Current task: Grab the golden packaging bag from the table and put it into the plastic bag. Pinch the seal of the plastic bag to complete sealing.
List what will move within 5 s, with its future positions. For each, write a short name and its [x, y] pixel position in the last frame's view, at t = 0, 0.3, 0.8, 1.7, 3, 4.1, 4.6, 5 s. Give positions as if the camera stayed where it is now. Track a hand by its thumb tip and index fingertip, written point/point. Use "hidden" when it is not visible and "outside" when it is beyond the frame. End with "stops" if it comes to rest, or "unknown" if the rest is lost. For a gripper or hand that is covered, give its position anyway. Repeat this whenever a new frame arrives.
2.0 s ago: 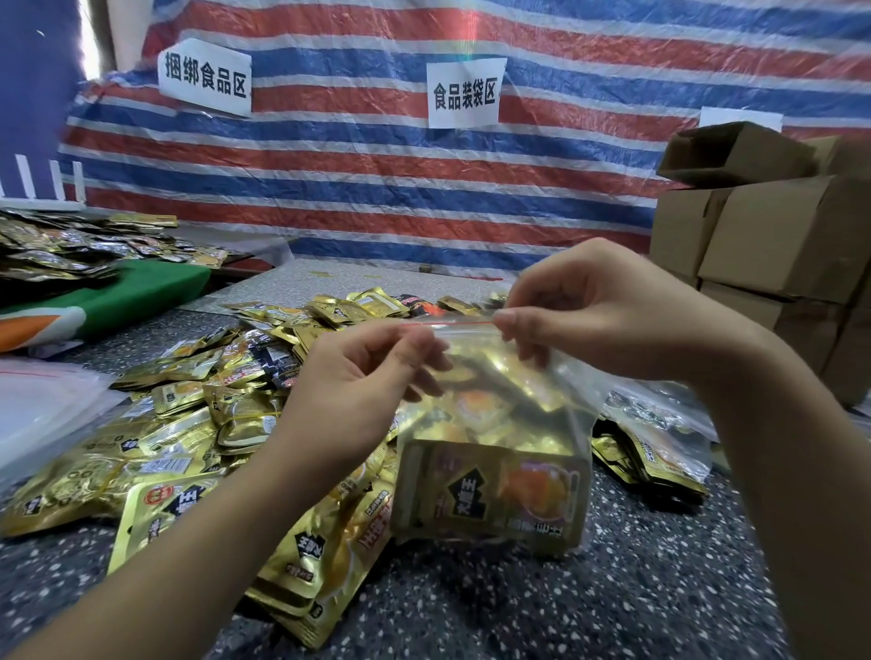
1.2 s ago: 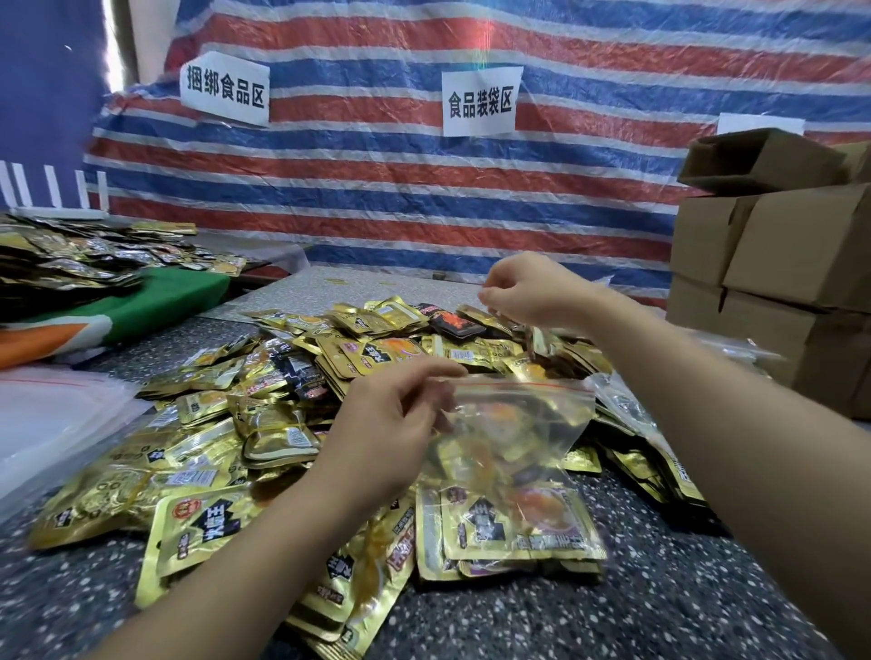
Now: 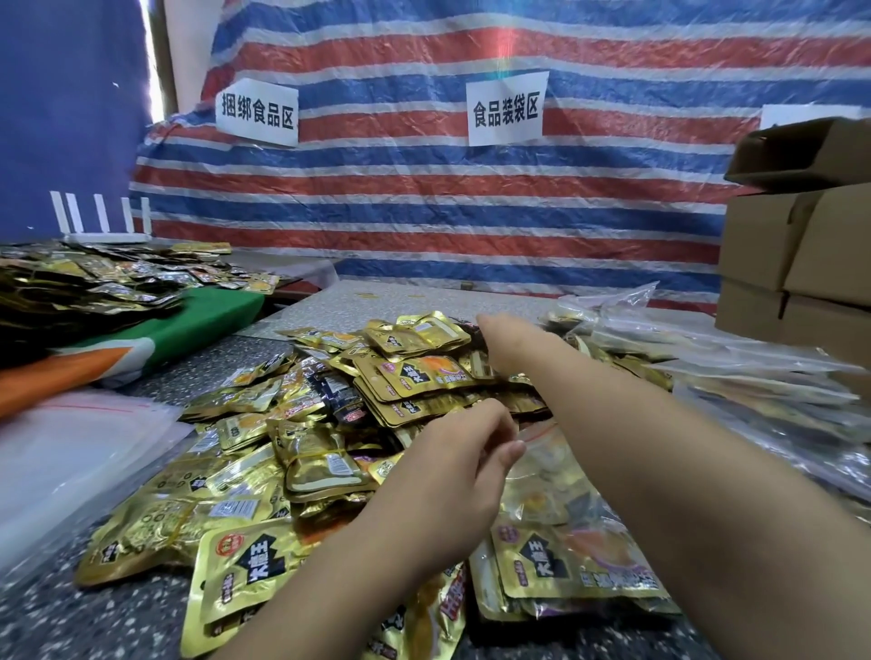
clear zip bag with snack packets: [565, 528] [560, 524] [569, 525] [574, 528] [571, 536] [614, 454] [648, 452] [646, 457]
black and red snack packet: [471, 331] [495, 331] [541, 295] [603, 426] [595, 572] [702, 565] [731, 560] [731, 565]
left hand: [525, 438]/[515, 454] [524, 440]/[519, 457] [523, 432]/[522, 448] [515, 403]/[514, 424] [498, 357]/[499, 380] [587, 250]/[577, 241] [585, 281]/[594, 317] [592, 281]/[604, 317]
right hand: [496, 354]/[484, 335] [508, 353]/[515, 343] [535, 300]/[530, 304] [597, 409]/[556, 383] [560, 416]/[604, 446] [620, 305]/[645, 319] [629, 284]/[656, 319] [605, 288]/[623, 316]

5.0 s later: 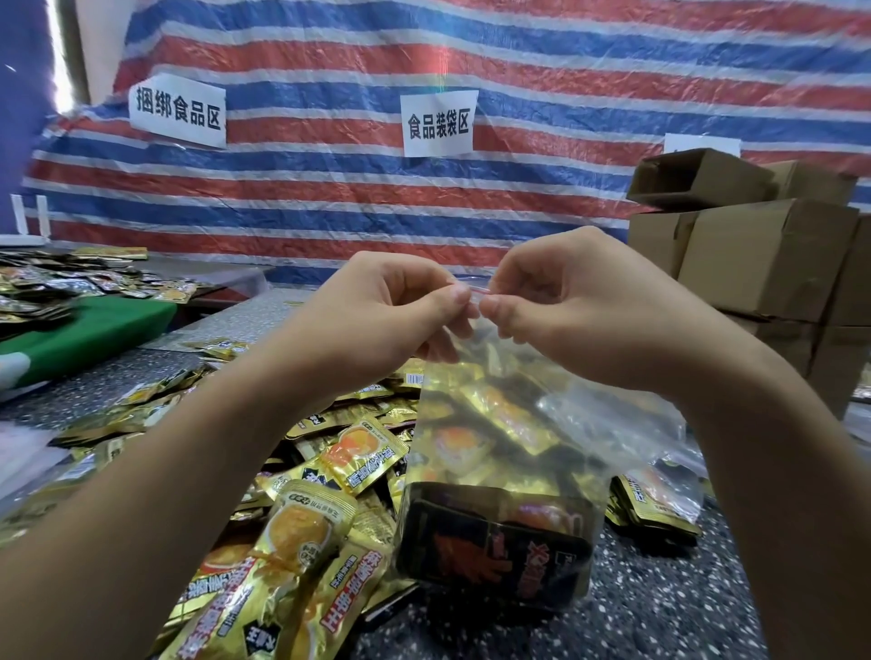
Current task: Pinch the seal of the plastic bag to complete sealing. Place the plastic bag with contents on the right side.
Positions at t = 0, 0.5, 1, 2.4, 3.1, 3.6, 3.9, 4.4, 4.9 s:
clear zip bag with snack packets: [506, 456] [501, 461] [502, 461] [443, 388] [437, 391] [423, 449] [441, 445] [474, 291] [489, 323]
black and red snack packet: [494, 551] [490, 550] [492, 553] [427, 485] [415, 487] [417, 502] [430, 497] hidden hidden
left hand: [462, 290]/[473, 325] [472, 304]/[473, 328] [471, 303]/[474, 327] [380, 240]/[391, 259] [368, 240]/[379, 261] [446, 300]/[455, 338] [397, 265]/[417, 304] [376, 259]/[395, 290] [373, 267]/[401, 309]
right hand: [470, 297]/[486, 323] [464, 302]/[481, 323] [467, 303]/[482, 321] [532, 287]/[552, 310] [523, 289]/[559, 310] [426, 443]/[450, 428] [451, 389]/[454, 402] [468, 285]/[468, 285] [459, 310]/[441, 326]

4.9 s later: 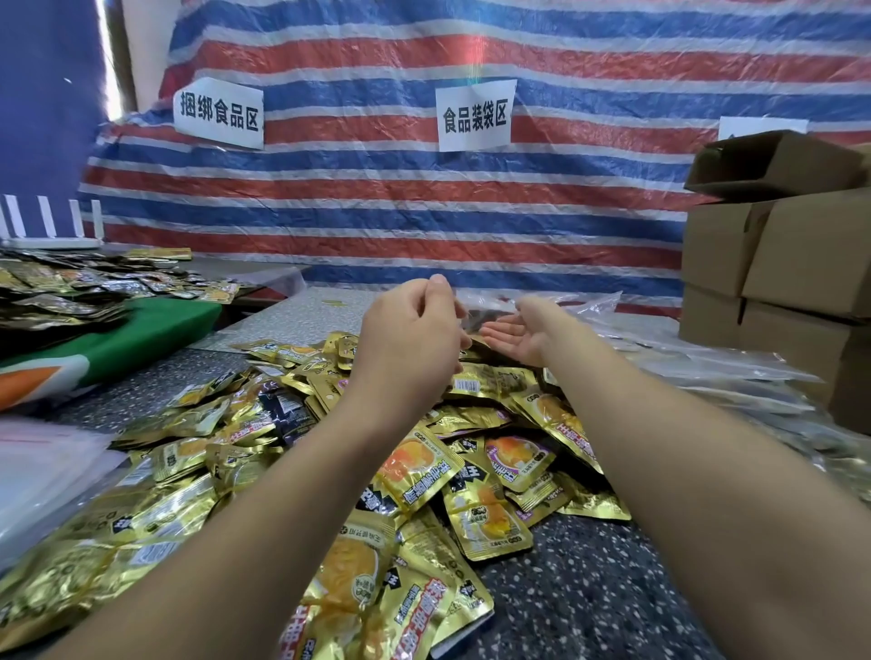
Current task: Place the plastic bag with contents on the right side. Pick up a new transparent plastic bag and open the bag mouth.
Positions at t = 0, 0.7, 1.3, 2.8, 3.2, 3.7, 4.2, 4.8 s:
clear zip bag: hidden hidden hidden outside outside [442, 346] [468, 446] [550, 558]
left hand: [435, 270]/[464, 315] [437, 269]/[463, 332] [524, 342]/[493, 425] [47, 462]/[27, 471] [34, 430]/[44, 420] [402, 322]/[423, 298] [546, 509]/[544, 498] [532, 507]/[529, 534]
right hand: [509, 311]/[490, 329] [561, 311]/[560, 325] [582, 411]/[610, 454] [506, 456]/[544, 518] [504, 460]/[542, 518] [516, 439]/[521, 502] [542, 454]/[537, 485] [542, 478]/[518, 494]

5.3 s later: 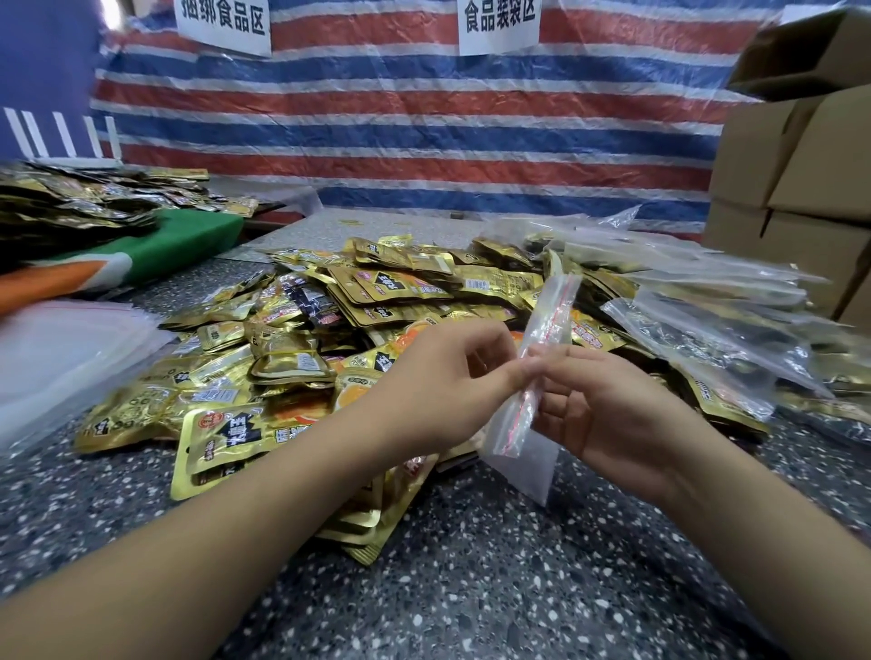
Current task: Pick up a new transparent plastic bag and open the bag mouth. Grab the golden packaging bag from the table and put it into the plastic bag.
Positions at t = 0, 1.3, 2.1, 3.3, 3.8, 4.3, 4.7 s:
clear zip bag: [531, 395] [543, 392] [552, 372] [528, 430] [522, 444] [530, 430] [540, 399]
gold snack packet with orange picture: [401, 344] hidden hidden hidden hidden hidden [515, 198]
left hand: [543, 364]/[514, 385] [501, 358]/[492, 396] [569, 437]/[532, 403] [495, 347]/[438, 388] [492, 352]/[434, 394] [493, 340]/[440, 384] [484, 333]/[454, 370]
right hand: [517, 367]/[504, 365] [546, 366]/[561, 377] [591, 352]/[593, 366] [434, 321]/[415, 306] [417, 331]/[405, 333] unknown

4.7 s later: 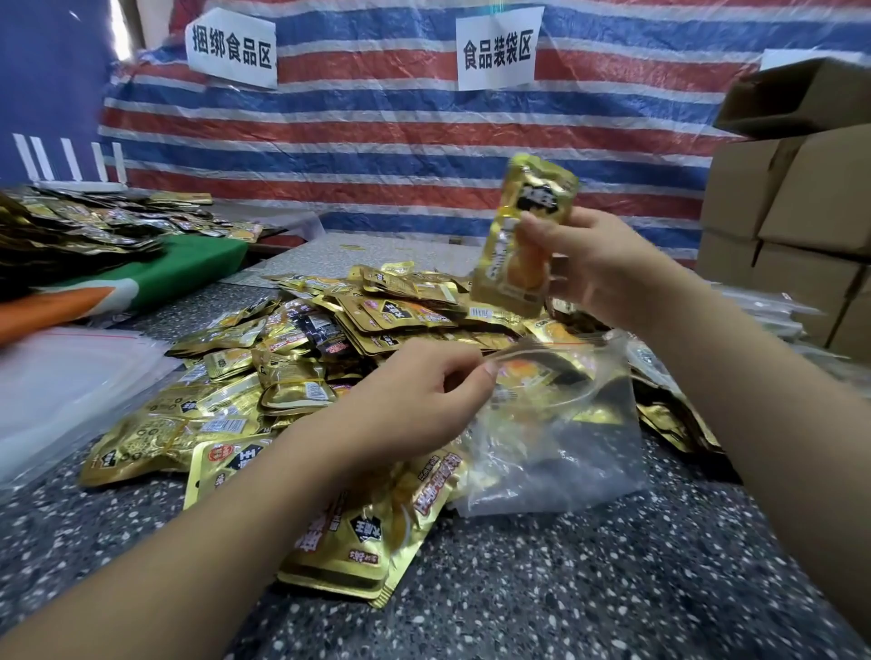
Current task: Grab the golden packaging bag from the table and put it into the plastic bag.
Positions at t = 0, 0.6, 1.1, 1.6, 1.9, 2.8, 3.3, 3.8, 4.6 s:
clear zip bag: [551, 433] [545, 430] [538, 429] [519, 448] [518, 444] [532, 449] [523, 468] [524, 477] [524, 476]
gold snack packet with orange picture: [524, 235] [558, 273] [558, 351] [535, 424] [529, 446] [528, 475] [527, 481] stops
left hand: [495, 366]/[465, 403] [488, 361]/[461, 394] [479, 349]/[472, 365] [484, 339]/[478, 355] [478, 329]/[473, 346] [495, 351]/[477, 374] [504, 389]/[472, 409] [502, 403]/[472, 421] [502, 407]/[471, 423]
right hand: [521, 222]/[515, 230] [563, 271]/[548, 276] [546, 353]/[546, 351] [530, 385]/[533, 385] [524, 370]/[524, 405] [513, 299]/[533, 331] [497, 379]/[547, 404] [497, 416]/[541, 416] [479, 403]/[487, 377]

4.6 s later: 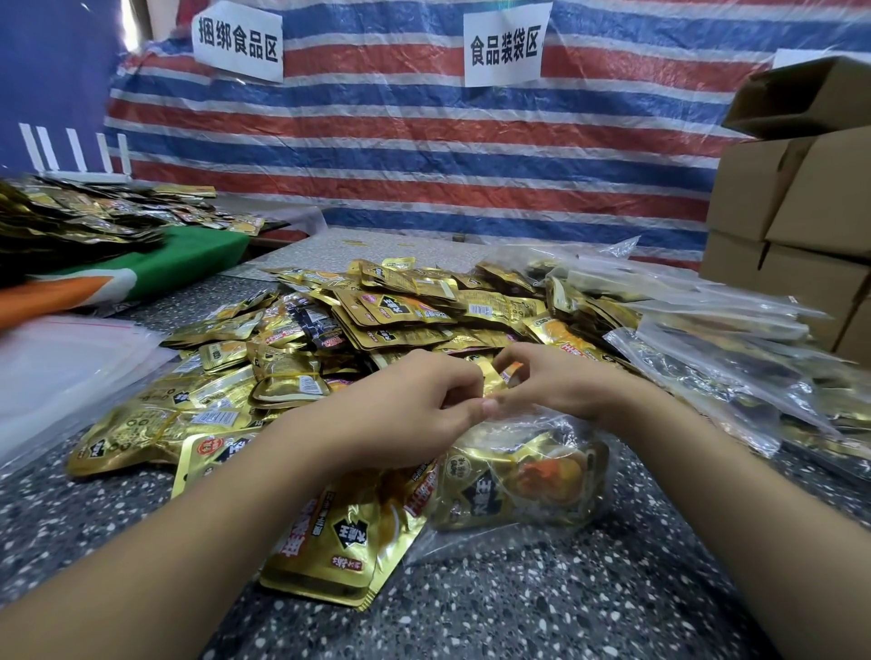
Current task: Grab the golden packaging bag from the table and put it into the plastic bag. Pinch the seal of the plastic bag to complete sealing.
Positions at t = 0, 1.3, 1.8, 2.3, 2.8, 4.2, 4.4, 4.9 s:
clear zip bag: [517, 476] [508, 436] [506, 438] [511, 443] [498, 444] [545, 373] [558, 362] [562, 373]
gold snack packet with orange picture: [517, 484] [510, 475] [508, 476] [504, 497] [493, 514] [540, 472] [549, 468] [548, 467]
gold snack packet with orange picture: [495, 377] [538, 258] [540, 343] [537, 415] [505, 443] [555, 449] [565, 449] [563, 446]
left hand: [497, 405]/[465, 421] [470, 311]/[457, 342] [472, 309]/[464, 339] [478, 307]/[465, 338] [477, 294]/[468, 326] [527, 188]/[520, 205] [505, 190]/[508, 221] [542, 201]/[537, 232]
right hand: [475, 401]/[484, 375] [553, 256]/[537, 226] [542, 336]/[511, 301] [516, 364]/[489, 393] [488, 364]/[507, 404] [564, 210]/[581, 240] [577, 205]/[596, 228] [548, 212]/[557, 234]

